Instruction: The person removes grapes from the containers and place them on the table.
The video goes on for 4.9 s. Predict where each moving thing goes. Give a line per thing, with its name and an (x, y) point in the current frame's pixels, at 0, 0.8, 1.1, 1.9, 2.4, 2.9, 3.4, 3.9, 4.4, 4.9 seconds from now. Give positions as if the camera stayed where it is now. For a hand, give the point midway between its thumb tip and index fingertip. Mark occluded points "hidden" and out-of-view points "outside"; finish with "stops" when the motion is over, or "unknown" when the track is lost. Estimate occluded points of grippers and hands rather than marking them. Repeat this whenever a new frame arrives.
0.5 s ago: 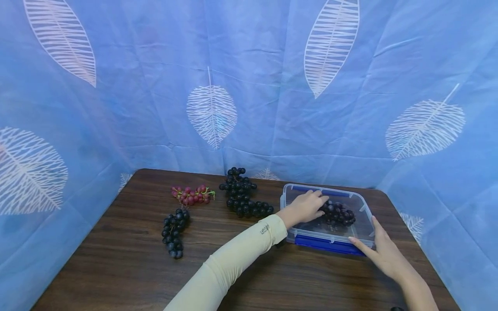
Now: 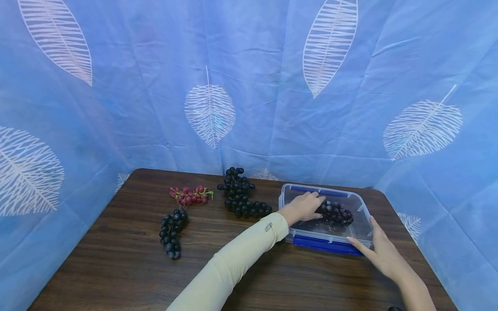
dark purple grape bunch: (330, 213) (329, 212) (329, 212) (331, 212) (330, 210) (329, 208) (330, 205) (330, 203) (323, 199) (311, 195)
left hand: (331, 208) (329, 214) (328, 213) (333, 209) (335, 205) (336, 202) (336, 199) (335, 197) (327, 194) (314, 190)

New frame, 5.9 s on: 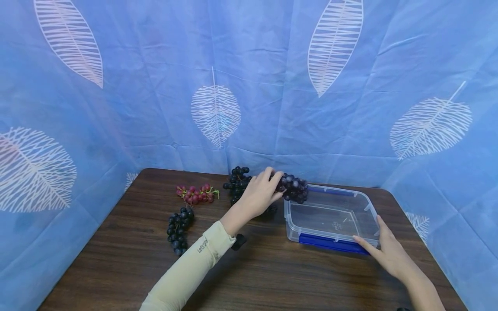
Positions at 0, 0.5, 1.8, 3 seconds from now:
dark purple grape bunch: (288, 187) (271, 190) (257, 213) (251, 221)
left hand: (290, 183) (272, 187) (258, 211) (250, 221)

